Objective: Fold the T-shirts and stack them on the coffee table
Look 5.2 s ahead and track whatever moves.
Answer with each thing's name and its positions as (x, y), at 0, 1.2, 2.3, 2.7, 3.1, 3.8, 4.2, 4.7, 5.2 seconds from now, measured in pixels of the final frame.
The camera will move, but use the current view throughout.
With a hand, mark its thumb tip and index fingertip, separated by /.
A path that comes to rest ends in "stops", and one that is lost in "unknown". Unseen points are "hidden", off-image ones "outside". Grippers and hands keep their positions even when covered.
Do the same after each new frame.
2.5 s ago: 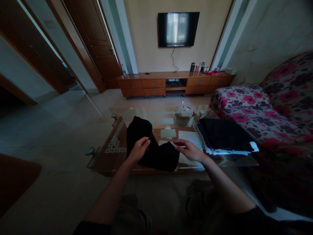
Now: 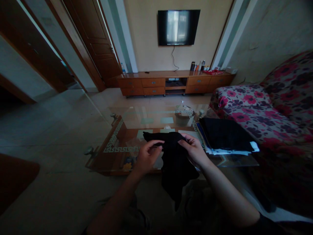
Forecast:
black T-shirt with white and pink chest print: (174, 160) (167, 149) (160, 152) (158, 154) (166, 165) (164, 164) (160, 157) (151, 187) (159, 205)
left hand: (161, 146)/(163, 144) (133, 133)/(129, 130) (144, 133)/(150, 131) (132, 128)/(137, 129) (163, 156)/(159, 132) (152, 142)/(149, 138) (134, 135)/(132, 132) (85, 148)/(81, 141) outside/(16, 121)
right hand: (179, 140)/(177, 137) (200, 128)/(200, 125) (159, 167)/(174, 136) (178, 139)/(176, 145) (173, 152)/(169, 158) (184, 173)/(183, 168) (190, 141)/(183, 139) (222, 155)/(221, 155) (299, 92)/(276, 91)

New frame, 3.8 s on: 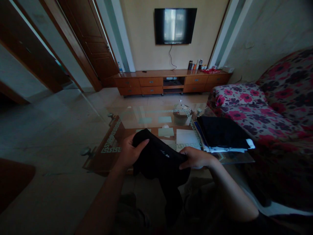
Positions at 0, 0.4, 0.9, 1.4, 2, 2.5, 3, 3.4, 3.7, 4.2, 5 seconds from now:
black T-shirt with white and pink chest print: (161, 163) (157, 156) (147, 186) (154, 204) (157, 190) (154, 151) (156, 140) (156, 147) (155, 145) (154, 147) (153, 150)
left hand: (149, 142)/(147, 138) (131, 135)/(128, 132) (79, 148)/(75, 141) outside/(4, 123) outside (45, 89)/(58, 85) (117, 107)/(119, 106) (131, 127)/(129, 117) (137, 130)/(135, 126) (126, 135)/(122, 132) (137, 152)/(134, 143)
right hand: (181, 171)/(180, 166) (187, 140)/(181, 138) (218, 153)/(217, 153) (289, 90)/(268, 89) outside (220, 76)/(221, 75) (187, 102)/(188, 102) (173, 122)/(178, 113) (172, 126)/(175, 121) (174, 131)/(178, 125) (172, 144)/(178, 136)

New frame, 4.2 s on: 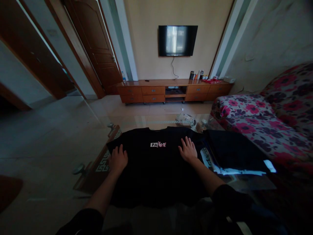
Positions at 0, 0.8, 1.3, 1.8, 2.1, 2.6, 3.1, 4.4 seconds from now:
left hand: (126, 151)/(122, 146) (137, 171)/(134, 160) (118, 160)/(109, 157) (118, 162)/(112, 154) (136, 161)/(138, 153) (139, 158)/(139, 152) (140, 140)/(140, 140) (148, 140)/(146, 135)
right hand: (179, 146)/(183, 139) (177, 163)/(184, 153) (196, 148)/(203, 145) (194, 152)/(197, 145) (177, 151)/(177, 143) (171, 150)/(174, 143) (170, 142)/(170, 136) (168, 139)/(171, 133)

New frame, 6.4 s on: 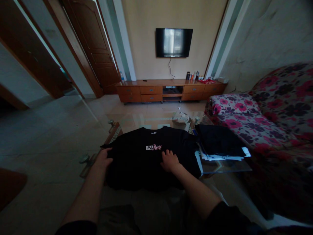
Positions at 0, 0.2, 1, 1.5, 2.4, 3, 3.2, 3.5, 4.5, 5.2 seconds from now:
left hand: (116, 147)/(116, 144) (118, 144)/(120, 141) (134, 153)/(134, 152) (131, 152)/(128, 146) (137, 138)/(132, 133) (141, 144)/(138, 138) (140, 150)/(139, 143) (138, 150)/(136, 143) unknown
right hand: (162, 164)/(163, 155) (161, 164)/(162, 155) (162, 164)/(163, 154) (161, 163)/(162, 155) (160, 163)/(162, 153) (164, 155)/(165, 148) (180, 147)/(183, 142) (191, 149)/(195, 146) (190, 149)/(192, 149) (194, 144)/(194, 144)

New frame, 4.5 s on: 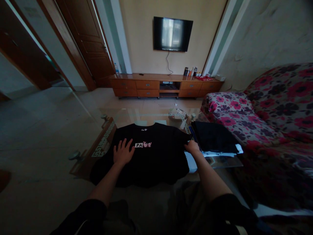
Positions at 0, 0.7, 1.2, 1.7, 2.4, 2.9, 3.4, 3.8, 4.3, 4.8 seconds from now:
right hand: (186, 146)/(188, 145) (190, 141)/(190, 141) (191, 140)/(193, 140) (184, 140)/(187, 139) (168, 157)/(166, 146) (180, 156)/(178, 147) (180, 152)/(179, 152) (171, 135)/(171, 133) (172, 130)/(174, 127) (162, 132)/(168, 126)

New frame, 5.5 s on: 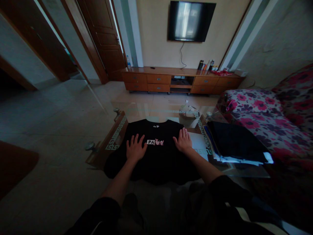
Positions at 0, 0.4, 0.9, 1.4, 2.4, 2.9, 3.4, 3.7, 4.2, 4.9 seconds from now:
black T-shirt with white and pink chest print: (156, 153) (157, 152) (164, 152) (165, 152) (165, 153) (166, 157) (165, 172) (164, 165) (166, 157) (166, 155)
left hand: (146, 144)/(144, 136) (149, 143)/(146, 135) (146, 145)/(145, 138) (139, 142)/(141, 137) (124, 184)/(123, 182) (124, 189)/(124, 182) (119, 178)/(120, 180) (118, 159)/(124, 160) (130, 167)/(132, 150) (132, 166)/(142, 153)
right hand: (175, 137)/(181, 130) (176, 140)/(181, 132) (186, 143)/(188, 134) (188, 144)/(194, 135) (213, 198)/(216, 193) (216, 200)/(218, 198) (218, 173)/(220, 179) (220, 154)/(216, 159) (212, 168)/(205, 149) (206, 163)/(201, 148)

